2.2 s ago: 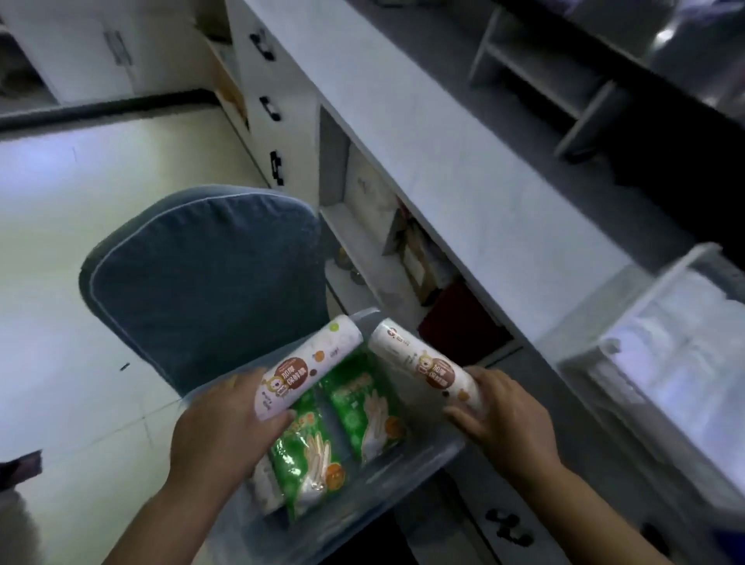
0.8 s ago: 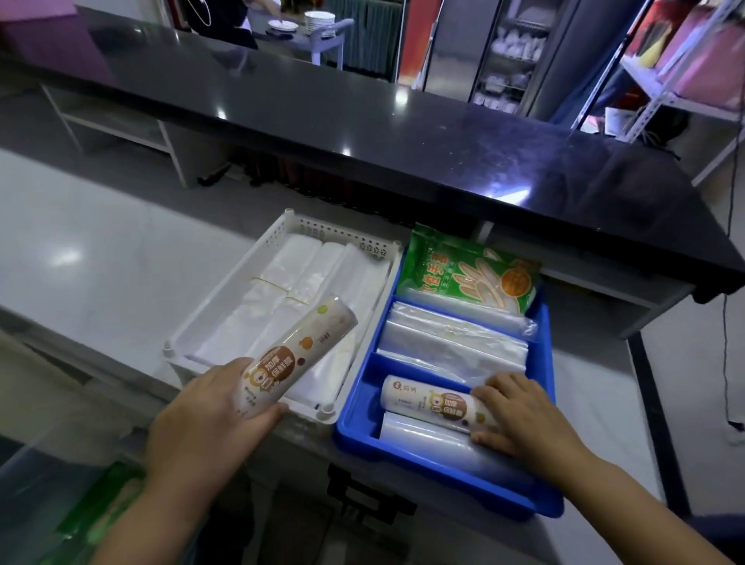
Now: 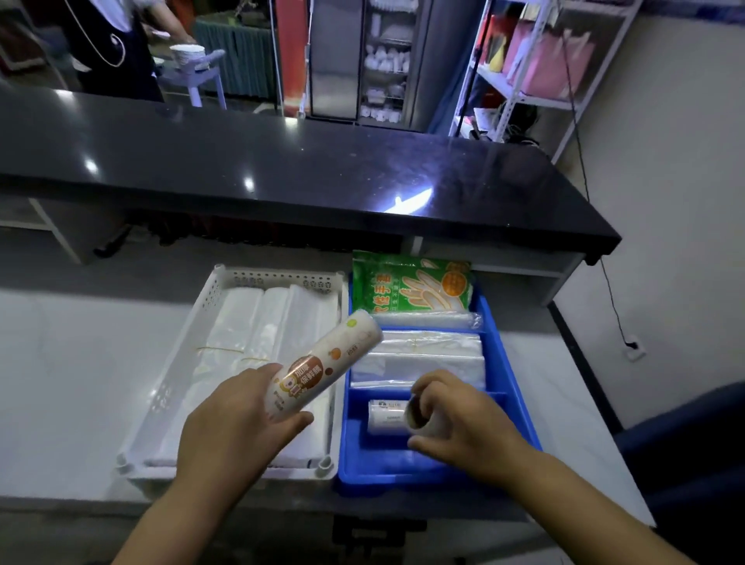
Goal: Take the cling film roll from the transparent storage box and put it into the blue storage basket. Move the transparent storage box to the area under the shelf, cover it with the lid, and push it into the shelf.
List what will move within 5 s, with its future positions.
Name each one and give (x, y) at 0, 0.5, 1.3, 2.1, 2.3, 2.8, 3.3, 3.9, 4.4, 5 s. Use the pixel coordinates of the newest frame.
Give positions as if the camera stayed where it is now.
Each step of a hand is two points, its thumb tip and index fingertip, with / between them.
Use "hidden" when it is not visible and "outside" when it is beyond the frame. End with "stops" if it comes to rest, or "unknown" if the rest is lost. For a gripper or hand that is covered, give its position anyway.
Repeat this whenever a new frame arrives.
cling film roll with cartoon label: (322, 365) (443, 423) (445, 420) (433, 414) (433, 414) (433, 414) (433, 414) hidden hidden hidden
plain white cling film roll: (428, 417) (573, 400) (523, 364) (446, 427) (450, 436) stops
left hand: (312, 422)/(290, 379) (416, 449)/(414, 412) (406, 408)/(397, 405) (364, 498)/(363, 438) (361, 488)/(357, 451) (355, 505)/(349, 470) (324, 483)/(333, 424) outside outside outside
right hand: (406, 446)/(417, 414) (545, 394)/(594, 364) (500, 390)/(531, 334) (424, 441)/(432, 426) (422, 486)/(433, 473) (414, 509)/(427, 508) (388, 472)/(400, 474) outside outside outside

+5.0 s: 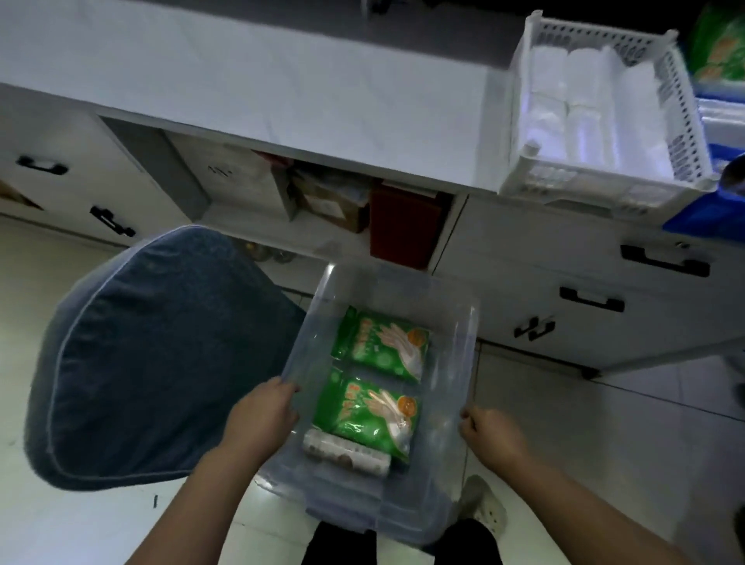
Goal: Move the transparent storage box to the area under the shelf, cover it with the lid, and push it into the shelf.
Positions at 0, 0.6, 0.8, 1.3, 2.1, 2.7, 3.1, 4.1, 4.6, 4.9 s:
transparent storage box: (375, 396) (389, 416) (417, 441) (537, 512) outside outside outside (739, 197) (681, 156) (658, 137)
left hand: (294, 408)/(300, 383) (301, 384)/(297, 379) (354, 390)/(349, 385) (611, 491)/(608, 476) outside outside outside outside outside outside
right hand: (460, 419)/(457, 426) (462, 442)/(469, 439) (516, 487)/(524, 489) outside outside outside outside outside outside outside

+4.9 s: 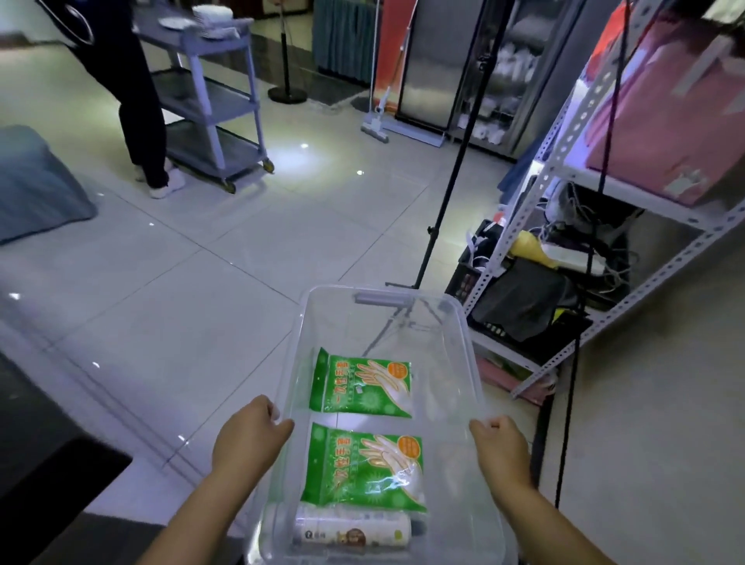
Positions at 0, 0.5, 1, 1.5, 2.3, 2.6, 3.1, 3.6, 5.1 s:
transparent storage box: (380, 431) (367, 308) (332, 232) (282, 182) (337, 132) (372, 120) (415, 119) (443, 150) (441, 215)
left hand: (285, 419)/(273, 422) (285, 286)/(284, 288) (271, 218)/(267, 217) (228, 166)/(224, 170) (304, 107)/(299, 105) (343, 97)/(340, 95) (396, 99)/(394, 99) (427, 134)/(424, 130) (424, 199)/(425, 199)
right hand: (474, 424)/(480, 436) (434, 299)/(436, 306) (387, 214)/(391, 215) (326, 163)/(330, 167) (373, 131)/(374, 133) (404, 120)/(404, 121) (439, 122)/(439, 121) (465, 158)/(466, 158) (464, 216)/(467, 217)

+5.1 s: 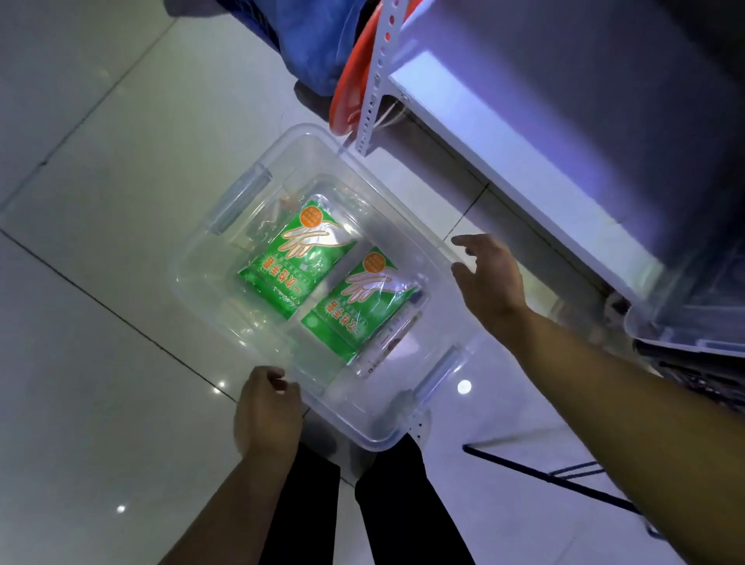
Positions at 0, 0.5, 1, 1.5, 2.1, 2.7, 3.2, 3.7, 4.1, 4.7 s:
transparent storage box: (326, 285) (326, 285) (326, 285) (326, 285) (326, 285) (326, 285) (326, 285) (326, 285) (326, 285) (359, 301)
transparent box lid: (693, 303) (693, 303) (673, 280) (499, 214) (385, 273) (340, 248) (339, 237) (334, 240) (332, 248) (367, 284)
left hand: (289, 382)/(283, 373) (487, 283)/(505, 264) (473, 348)/(491, 328) (576, 297)/outside (335, 449)/(388, 427) (242, 415)/(284, 408) (282, 411)/(319, 365) (323, 402)/(361, 337) (335, 374)/(369, 308) (283, 277)/(281, 215)
right hand: (459, 259)/(454, 237) outside outside (722, 508)/outside outside/(530, 555) (428, 476)/(428, 476) (417, 423)/(443, 405) (440, 390)/(461, 380) (442, 372)/(454, 380) (450, 377)/(476, 369)

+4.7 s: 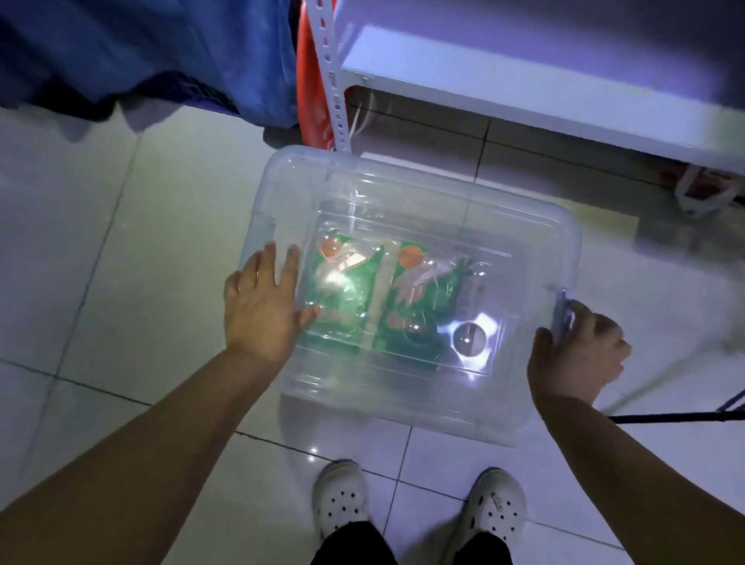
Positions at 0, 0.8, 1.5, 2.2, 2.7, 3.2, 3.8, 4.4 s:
transparent storage box: (405, 297) (391, 287) (430, 330) outside outside outside outside outside
transparent box lid: (405, 289) (392, 277) (436, 323) outside outside outside outside outside
left hand: (318, 304)/(290, 244) (249, 253)/(236, 237) (247, 285)/(226, 307) outside outside outside outside outside
right hand: (541, 332)/(566, 312) (489, 303)/(515, 274) (649, 323)/(635, 366) outside outside outside outside/(723, 93) outside

